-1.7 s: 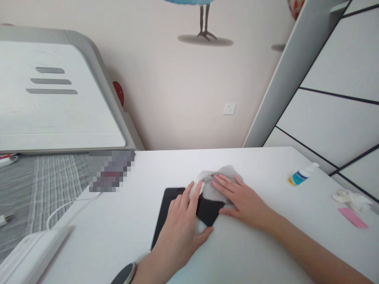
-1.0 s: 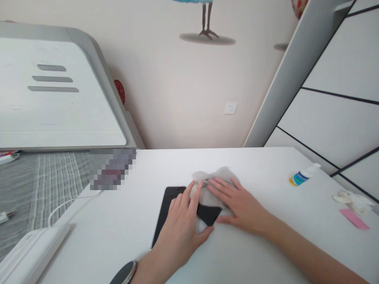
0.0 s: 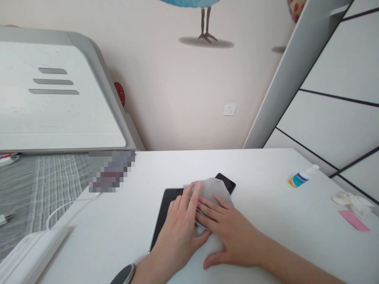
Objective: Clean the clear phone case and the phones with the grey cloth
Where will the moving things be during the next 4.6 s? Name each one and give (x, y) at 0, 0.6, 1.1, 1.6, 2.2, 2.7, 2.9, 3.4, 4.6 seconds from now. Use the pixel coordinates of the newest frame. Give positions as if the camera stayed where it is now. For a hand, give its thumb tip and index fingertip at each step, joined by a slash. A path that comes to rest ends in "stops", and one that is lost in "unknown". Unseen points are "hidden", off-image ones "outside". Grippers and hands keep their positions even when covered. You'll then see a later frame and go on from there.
grey cloth: (210, 197) (225, 182) (209, 196) (224, 178) (213, 198) (225, 179) (211, 197) (225, 179) (226, 178)
right hand: (210, 249)/(199, 200) (213, 229)/(208, 188) (212, 249)/(199, 201) (217, 219)/(210, 186) (220, 256)/(204, 203) (215, 226)/(209, 189) (213, 247)/(201, 201) (214, 220)/(209, 187) (216, 207)/(216, 176)

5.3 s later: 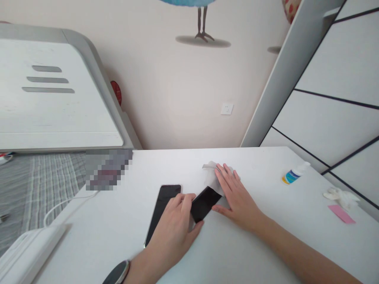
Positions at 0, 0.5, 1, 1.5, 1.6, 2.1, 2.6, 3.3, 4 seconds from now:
grey cloth: (219, 176) (212, 193) (222, 180) (219, 186) (203, 209) (215, 189) (221, 179) (216, 188) (202, 215)
left hand: (198, 219)/(198, 202) (200, 223)/(200, 225) (201, 223)/(200, 225) (200, 225)/(201, 227) (201, 227)/(202, 223) (200, 223)/(201, 226) (199, 222)/(200, 226) (201, 224)/(201, 225) (202, 225)/(202, 223)
right hand: (210, 210)/(214, 171) (208, 233)/(204, 187) (209, 222)/(212, 183) (205, 239)/(208, 189) (202, 260)/(198, 200) (207, 232)/(206, 187) (208, 222)/(212, 180) (207, 229)/(205, 186) (201, 252)/(197, 201)

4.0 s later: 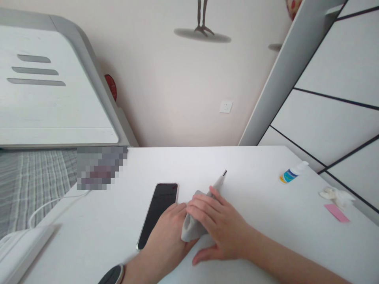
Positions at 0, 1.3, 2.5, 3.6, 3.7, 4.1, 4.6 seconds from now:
grey cloth: (198, 215) (214, 186) (211, 191) (198, 216) (209, 196) (209, 198) (220, 182)
right hand: (197, 254)/(193, 200) (200, 228)/(200, 189) (205, 230)/(202, 185) (200, 253)/(193, 198) (204, 233)/(200, 189) (201, 231)/(198, 188) (210, 219)/(209, 178)

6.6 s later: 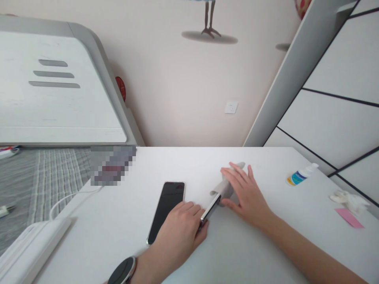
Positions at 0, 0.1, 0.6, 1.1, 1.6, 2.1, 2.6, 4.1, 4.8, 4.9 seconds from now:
grey cloth: (226, 184) (224, 192) (206, 219) (202, 225) (213, 209) (220, 195) (226, 185) (204, 218) (216, 206) (203, 221)
right hand: (214, 213)/(215, 178) (212, 223)/(212, 182) (207, 254)/(200, 198) (207, 263)/(196, 203) (211, 239)/(203, 195) (216, 219)/(211, 184) (218, 206)/(216, 180) (208, 248)/(202, 193) (209, 237)/(205, 191) (207, 252)/(198, 200)

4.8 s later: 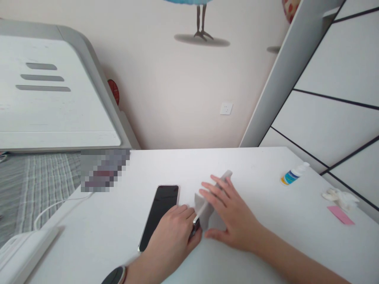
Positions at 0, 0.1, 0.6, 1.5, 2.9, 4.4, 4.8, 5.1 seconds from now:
grey cloth: (211, 208) (197, 225) (206, 210) (213, 196) (223, 183) (198, 225) (210, 201) (223, 185)
right hand: (204, 241)/(199, 193) (201, 257)/(192, 202) (204, 237)/(200, 192) (207, 225)/(204, 188) (215, 205)/(213, 177) (202, 259)/(191, 204) (207, 230)/(202, 189) (213, 209)/(211, 179)

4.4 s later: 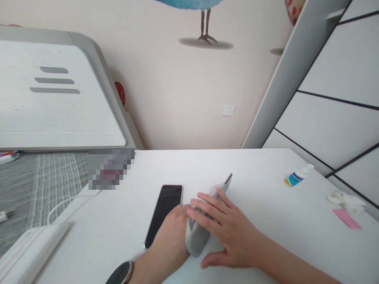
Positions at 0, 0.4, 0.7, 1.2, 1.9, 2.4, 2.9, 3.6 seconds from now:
grey cloth: (201, 224) (213, 201) (225, 185) (220, 196) (225, 234) (225, 233) (226, 233) (231, 241)
black phone with silver edges: (213, 204) (211, 206) (212, 205) (210, 207) (210, 240) (222, 241) (222, 240) hidden
left hand: (201, 228)/(202, 225) (201, 226)/(200, 227) (200, 224)/(200, 228) (200, 226)/(199, 229) (209, 244)/(214, 237) (212, 241)/(222, 244) (211, 235)/(226, 237) (217, 237)/(231, 222)
right hand: (205, 257)/(194, 203) (210, 229)/(205, 189) (215, 209)/(213, 179) (211, 217)/(210, 185) (207, 249)/(210, 208) unknown

